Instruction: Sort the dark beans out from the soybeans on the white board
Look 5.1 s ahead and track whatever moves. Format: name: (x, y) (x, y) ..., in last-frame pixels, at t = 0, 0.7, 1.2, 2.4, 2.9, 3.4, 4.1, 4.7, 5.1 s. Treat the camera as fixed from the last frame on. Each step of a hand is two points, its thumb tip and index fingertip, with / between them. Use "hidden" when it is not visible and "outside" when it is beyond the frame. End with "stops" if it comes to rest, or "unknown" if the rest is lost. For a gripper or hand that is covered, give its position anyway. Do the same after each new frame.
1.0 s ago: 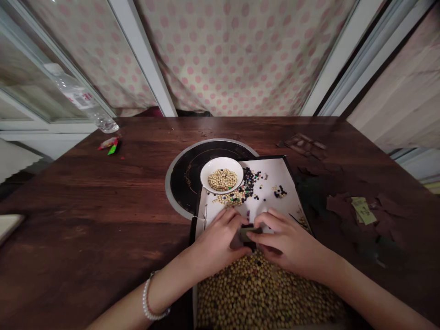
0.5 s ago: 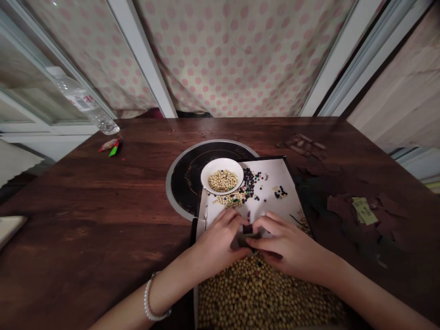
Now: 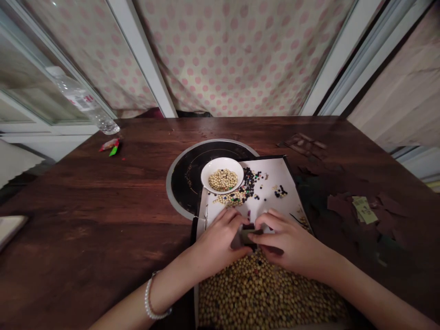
small olive-green sandpaper piece: (250, 237) (251, 235) (250, 236) (258, 221) (263, 214) (263, 214) (263, 214) (263, 214) hidden
left hand: (247, 252)/(250, 228) (248, 250)/(251, 228) (248, 252)/(251, 228) (249, 250)/(251, 230) (248, 250)/(250, 230) (248, 250)/(246, 238) (248, 249)/(246, 239) (249, 255)/(249, 231) (249, 256)/(247, 232)
right hand: (264, 242)/(248, 241) (266, 243)/(250, 244) (266, 242)/(251, 242) (275, 229)/(255, 222) (260, 240)/(252, 246) (253, 239)/(245, 243) (256, 238)/(246, 241) (234, 178)/(232, 177) (250, 206)/(242, 205)

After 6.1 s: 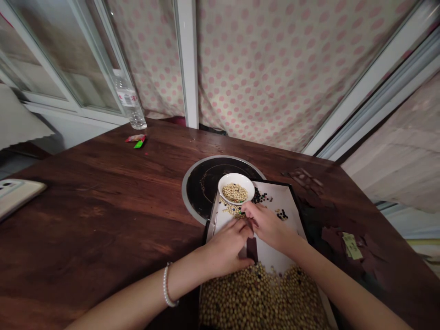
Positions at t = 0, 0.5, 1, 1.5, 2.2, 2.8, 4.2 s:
small olive-green sandpaper piece: hidden hidden (267, 232) (267, 231) (257, 251) (252, 250) (251, 250)
right hand: (255, 221)/(244, 218) (263, 241)/(256, 234) (270, 240)/(265, 235) (275, 237)/(271, 230) (269, 257)/(260, 254) (263, 256)/(253, 258) (264, 256)/(254, 257)

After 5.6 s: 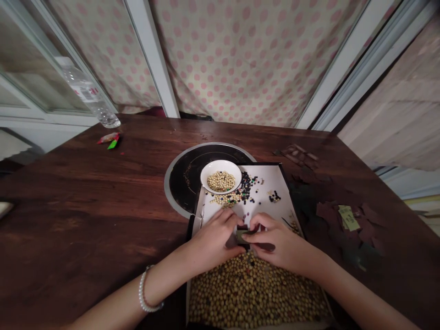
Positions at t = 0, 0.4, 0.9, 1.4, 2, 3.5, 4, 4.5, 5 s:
small olive-green sandpaper piece: (244, 237) (244, 233) (244, 231) (243, 233) (245, 237) (257, 222) (255, 214) (256, 218) (256, 218)
right hand: (255, 243)/(244, 247) (255, 243)/(245, 246) (256, 242)/(244, 245) (257, 244)/(245, 246) (257, 244)/(244, 247) (266, 229)/(254, 223) (262, 228)/(254, 231) (244, 249)/(237, 253) (250, 240)/(240, 245)

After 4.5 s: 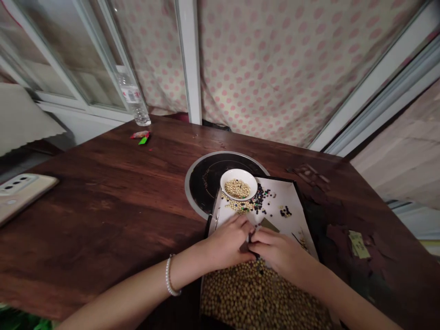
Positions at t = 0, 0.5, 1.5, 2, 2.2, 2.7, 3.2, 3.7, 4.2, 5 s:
right hand: (255, 253)/(249, 257) (261, 247)/(251, 250) (268, 213)/(264, 212) (264, 210)/(259, 211) (264, 209)/(260, 209) (263, 209)/(259, 214) (266, 213)/(262, 215) (258, 242)/(255, 246) (280, 234)/(277, 233) (283, 238)/(276, 233)

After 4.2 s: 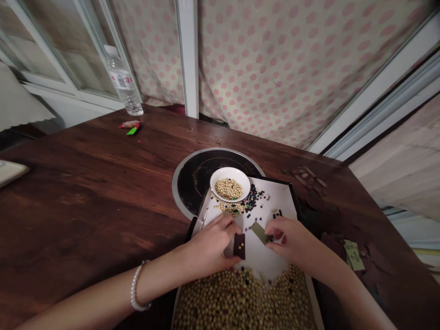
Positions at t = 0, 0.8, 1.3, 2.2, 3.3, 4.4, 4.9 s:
small olive-green sandpaper piece: (261, 233) (260, 236) (243, 246) (243, 244) (245, 249) (243, 246) (244, 244)
right hand: (270, 241)/(268, 240) (273, 247)/(266, 241) (256, 257)/(233, 246) (256, 254)/(233, 243) (245, 277)/(235, 246) (249, 276)/(237, 245) (250, 272)/(238, 243)

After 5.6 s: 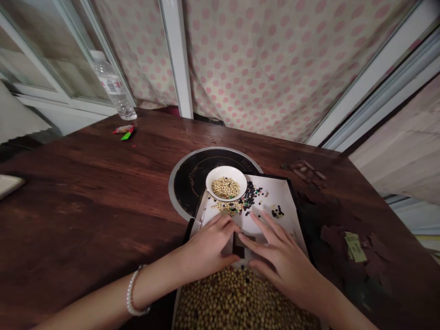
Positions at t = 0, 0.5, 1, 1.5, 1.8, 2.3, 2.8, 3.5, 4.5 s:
small olive-green sandpaper piece: (246, 239) (246, 239) (244, 248) (245, 248) (245, 244) (245, 243) (250, 239) (245, 245) (252, 234)
right hand: (250, 267)/(238, 240) (251, 264)/(238, 240) (250, 267)/(237, 243) (251, 266)/(237, 243) (251, 265)/(238, 243) (252, 265)/(238, 244) (255, 259)/(242, 238) (251, 266)/(236, 245) (259, 251)/(247, 232)

